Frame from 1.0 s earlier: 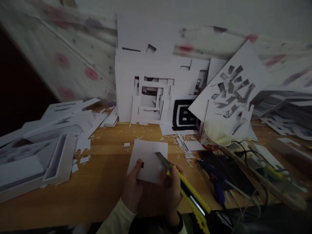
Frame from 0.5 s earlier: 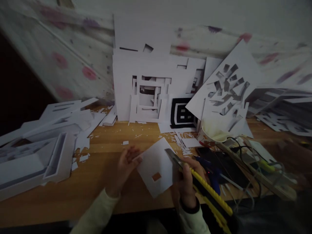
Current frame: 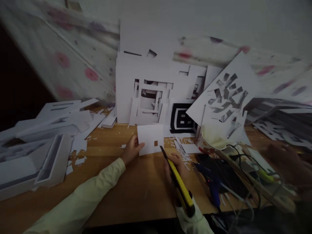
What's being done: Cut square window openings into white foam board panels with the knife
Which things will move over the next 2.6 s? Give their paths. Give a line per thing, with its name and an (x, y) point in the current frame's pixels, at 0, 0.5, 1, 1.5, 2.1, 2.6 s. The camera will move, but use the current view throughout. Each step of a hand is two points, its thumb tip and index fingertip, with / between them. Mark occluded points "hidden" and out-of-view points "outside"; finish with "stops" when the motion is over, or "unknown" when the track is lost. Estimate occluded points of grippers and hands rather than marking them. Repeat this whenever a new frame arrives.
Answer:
yellow and black utility knife: (177, 180) (165, 166) (165, 166) (163, 167) (164, 169) (166, 171)
left hand: (146, 143)/(142, 139) (145, 146)/(142, 142) (144, 146)/(142, 143) (144, 146)/(142, 144) (144, 149)/(144, 147) (145, 150)/(143, 151)
right hand: (167, 163)/(168, 158) (155, 154)/(154, 151) (155, 154)/(154, 151) (153, 156)/(151, 151) (152, 158)/(151, 155) (154, 158)/(153, 155)

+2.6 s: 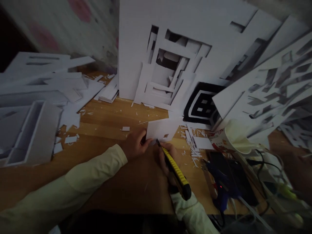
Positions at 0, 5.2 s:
small white foam board panel with a square hole: (162, 130) (144, 162)
left hand: (152, 139)/(148, 138) (160, 137)/(154, 141)

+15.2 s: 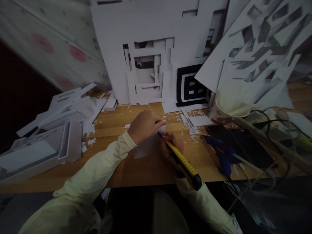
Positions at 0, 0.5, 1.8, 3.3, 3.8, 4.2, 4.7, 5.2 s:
small white foam board panel with a square hole: (149, 141) (152, 141) (152, 131) (151, 135) (160, 134) (165, 135) (152, 119) (159, 122)
yellow and black utility knife: hidden (189, 151) (180, 151) (184, 152) (192, 150) (188, 152) (182, 155) (171, 154)
left hand: (166, 121)/(161, 127) (170, 118)/(160, 123) (154, 125)/(154, 126) (148, 115)/(145, 126) (145, 142)/(150, 141) (145, 147)/(146, 148) (149, 132)/(143, 126) (151, 131)/(148, 129)

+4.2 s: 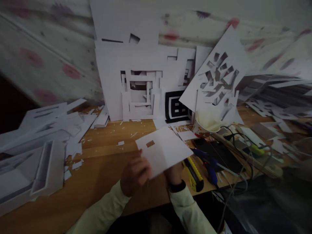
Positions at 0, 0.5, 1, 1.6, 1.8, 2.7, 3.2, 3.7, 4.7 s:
small white foam board panel with a square hole: (163, 151) (148, 136) (154, 138) (153, 138) (152, 138) (152, 138) stops
yellow and black utility knife: (183, 165) (179, 169) (169, 169) (165, 169) (164, 168) (164, 169) (167, 171) (166, 169) (165, 167)
left hand: (145, 165)/(148, 165) (146, 149)/(139, 143) (148, 148)/(144, 146) (148, 150)/(143, 149) (147, 151)/(142, 150) (147, 153)/(142, 152) (147, 153)/(144, 152) (146, 152)/(146, 155) (147, 154)/(147, 156)

